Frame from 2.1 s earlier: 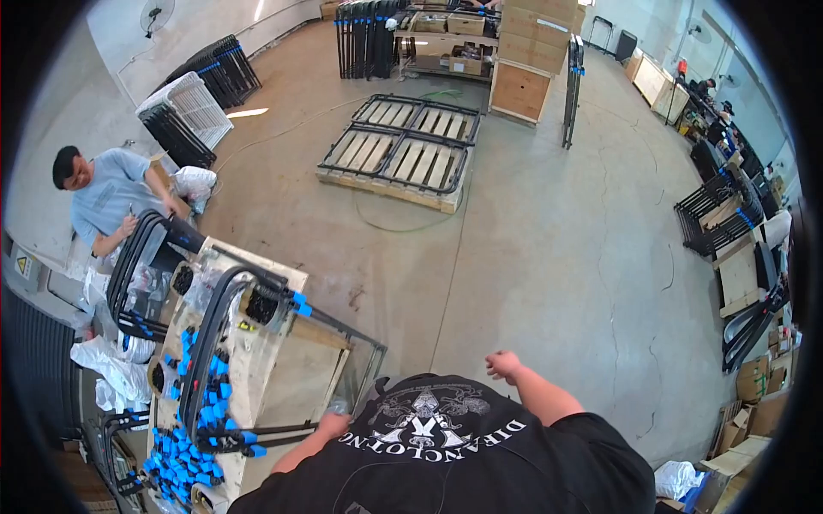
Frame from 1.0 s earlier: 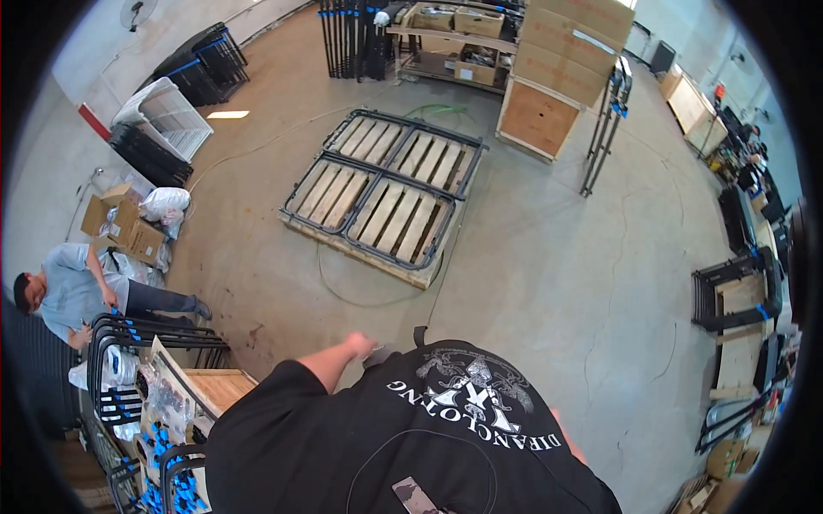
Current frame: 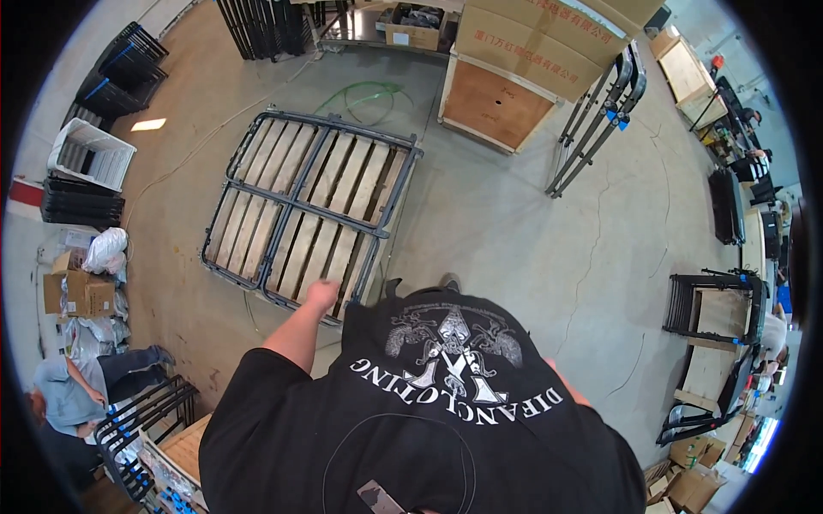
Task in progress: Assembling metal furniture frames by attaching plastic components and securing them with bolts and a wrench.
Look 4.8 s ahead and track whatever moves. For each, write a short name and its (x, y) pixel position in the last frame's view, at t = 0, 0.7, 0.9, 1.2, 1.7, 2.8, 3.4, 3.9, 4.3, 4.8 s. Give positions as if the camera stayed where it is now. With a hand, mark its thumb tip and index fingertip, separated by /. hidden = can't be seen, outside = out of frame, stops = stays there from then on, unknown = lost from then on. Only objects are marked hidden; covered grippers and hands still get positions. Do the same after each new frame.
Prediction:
black U-shaped metal frame: (354, 177) (354, 177) (354, 177) (354, 177) (346, 182) (141, 160) (183, 470) outside outside outside
left hand: (335, 287)/(335, 291) (337, 285)/(335, 293) (314, 208)/(315, 214) (329, 218)/(332, 223) (344, 224)/(343, 239) (323, 248)/(333, 253) (531, 410)/(516, 444) (520, 490)/(524, 480) outside outside
right hand: (526, 366)/(528, 364) (479, 168)/(481, 171) (478, 161)/(482, 166) (458, 148)/(466, 148) (381, 140)/(386, 135) (292, 72)/(294, 85) (214, 240)/(238, 237) (314, 463)/(312, 450) (350, 505)/(351, 496) outside

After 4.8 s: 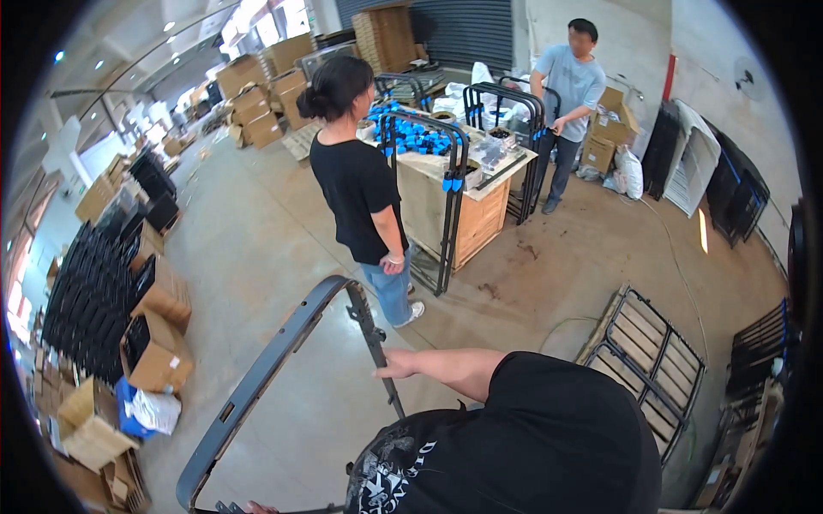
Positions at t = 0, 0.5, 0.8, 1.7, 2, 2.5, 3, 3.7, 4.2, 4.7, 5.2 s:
black U-shaped metal frame: (293, 398) (219, 339) (184, 319) (198, 201) (216, 180) (258, 149) (305, 142) (339, 133) (342, 125) (351, 127) (353, 124)
left hand: (252, 504)/(266, 508) (195, 407)/(194, 418) (167, 368)/(163, 379) (169, 237)/(166, 244) (179, 208)/(178, 213) (229, 171)/(227, 174) (289, 145)/(289, 146) (319, 137)/(317, 138) (323, 129)/(322, 130) stops
right hand: (375, 369)/(381, 365) (407, 371)/(415, 369) (340, 326)/(350, 326) (249, 204)/(254, 209) (258, 186)/(260, 189) (296, 152)/(294, 157) (322, 151)/(320, 155) (356, 148)/(355, 151) (351, 140)/(350, 144) (357, 142)/(358, 147) (345, 167)/(345, 174)

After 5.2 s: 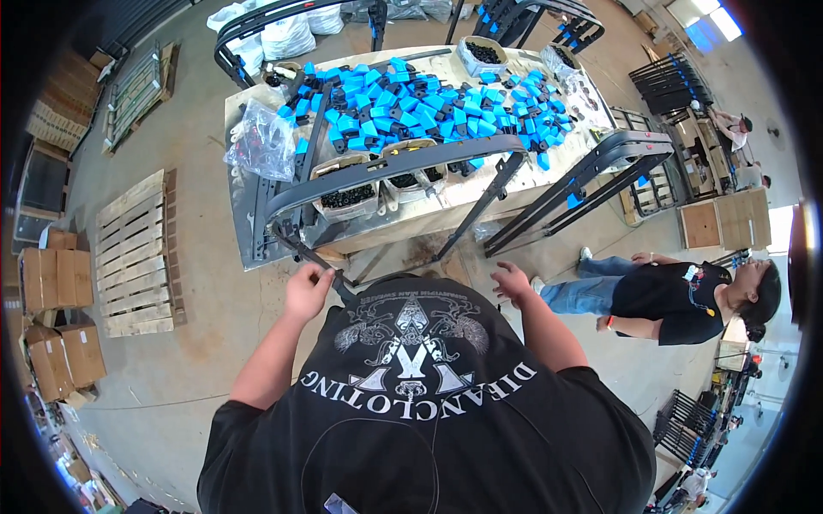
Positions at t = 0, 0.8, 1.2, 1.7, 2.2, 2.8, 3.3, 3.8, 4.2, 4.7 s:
left hand: (331, 274)/(323, 280) (347, 195)/(343, 187) (346, 182)/(332, 175) (416, 214)/(411, 202) (404, 167)/(401, 157) (389, 175)/(379, 165) (411, 184)/(408, 188) (424, 244)/(417, 235) (338, 311)/(331, 304) (333, 343)/(329, 332)
right hand: (493, 269)/(492, 274) (535, 320)/(534, 324) (496, 273)/(496, 277) (465, 221)/(476, 240) (506, 285)/(505, 294) (508, 282)/(507, 290) (487, 254)/(485, 264) (492, 241)/(492, 254) (521, 177)/(520, 179) (503, 136)/(503, 141)

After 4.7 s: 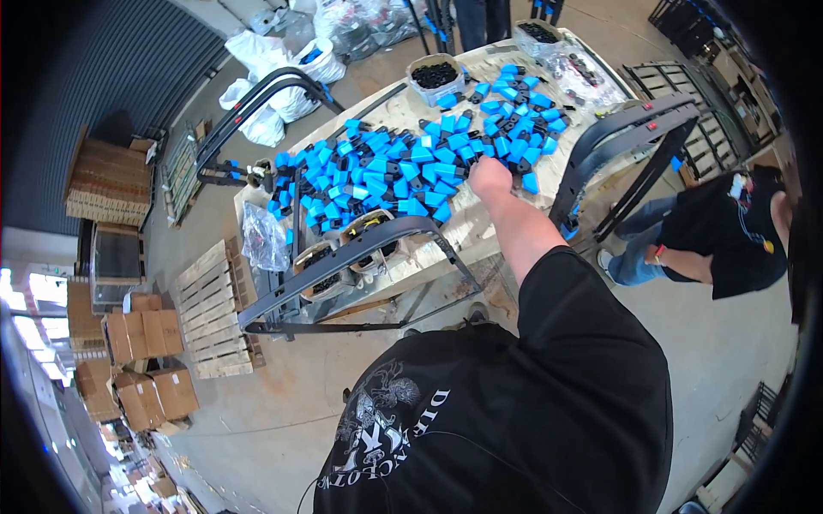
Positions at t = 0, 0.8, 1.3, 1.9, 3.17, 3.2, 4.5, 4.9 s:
blue and black plastic latch: hidden (431, 332) (355, 312) (361, 334) (462, 280) (463, 278) (453, 261) (453, 261)
blue and black plastic latch: hidden (420, 337) (329, 311) (308, 277) hidden hidden hidden hidden
small black bolt: hidden hidden hidden (450, 342) (471, 259) (471, 259) hidden hidden
left hand: (337, 395)/(337, 385) (425, 338)/(429, 306) (351, 302)/(349, 300) (363, 323)/(365, 320) (463, 274)/(464, 267) (463, 271)/(463, 266) (458, 286)/(452, 274) (461, 291)/(458, 279)
right hand: (475, 165)/(481, 169) (446, 319)/(448, 323) (471, 339)/(468, 343) (451, 332)/(446, 331) (478, 259)/(478, 262) (477, 257)/(477, 262) (481, 233)/(457, 269) (468, 254)/(451, 278)

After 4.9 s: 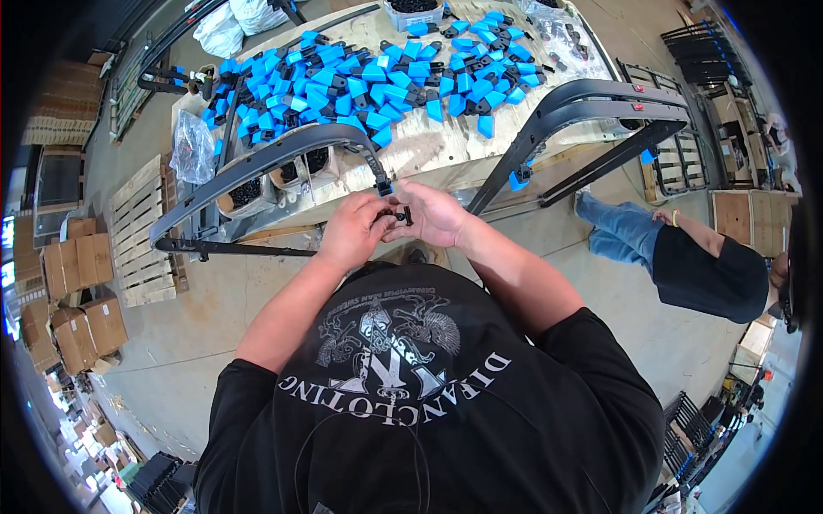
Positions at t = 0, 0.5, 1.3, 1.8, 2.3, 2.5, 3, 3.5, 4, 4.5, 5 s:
blue and black plastic latch: hidden hidden hidden hidden hidden hidden hidden hidden (230, 292) (207, 297) (213, 266)
small black bolt: (408, 216) hidden hidden hidden hidden hidden hidden hidden hidden (216, 287) (212, 255)
small black nut: (387, 209) (373, 201) (373, 186) (372, 186) (372, 187) hidden hidden hidden hidden hidden hidden
small black nut: (399, 216) hidden hidden hidden hidden hidden hidden hidden hidden (220, 292) hidden
left hand: (388, 222)/(386, 209) (376, 208)/(370, 204) (372, 186)/(374, 195) (356, 183)/(356, 181) (371, 188)/(372, 191) (368, 186)/(371, 197) (312, 188)/(311, 188) (257, 165)/(252, 162) (242, 301)/(231, 252) (219, 297)/(218, 280) (206, 260)/(212, 256)
right hand: (402, 183)/(379, 207) (389, 199)/(392, 201) (389, 187)/(400, 186) (388, 187)/(398, 185) (389, 187)/(399, 185) (388, 187)/(397, 184) (434, 201)/(434, 205) (440, 272)/(441, 273) (253, 259)/(244, 266) (221, 275)/(216, 282) (223, 275)/(233, 259)

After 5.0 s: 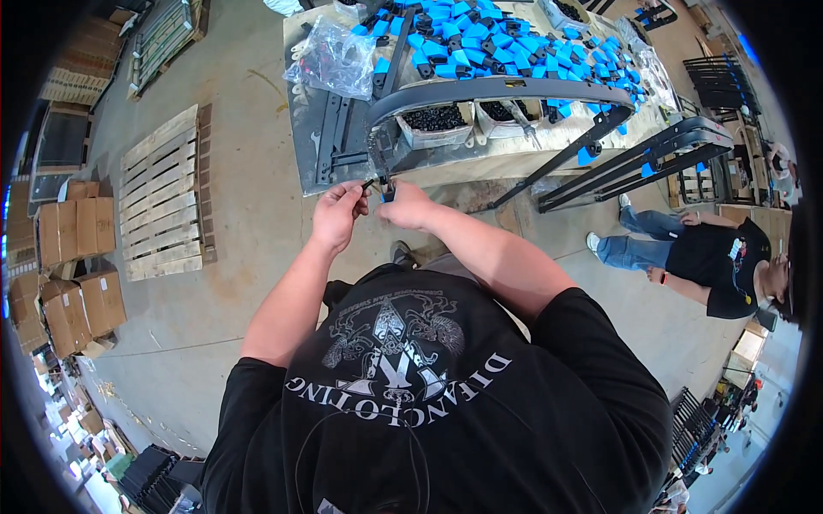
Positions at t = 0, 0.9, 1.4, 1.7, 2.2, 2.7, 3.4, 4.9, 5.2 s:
left hand: (358, 189)/(364, 186) (370, 183)/(374, 188) (377, 208)/(370, 191) (408, 218)/(408, 201) (408, 219)/(407, 210) (371, 190)/(367, 192) (378, 180)/(368, 192) stops
right hand: (378, 212)/(387, 197) (384, 204)/(385, 199) (404, 188)/(401, 195) (432, 172)/(401, 193) (419, 209)/(409, 212) (399, 192)/(395, 190) (390, 169)/(395, 186) (387, 166)/(386, 177) (390, 167)/(389, 177)

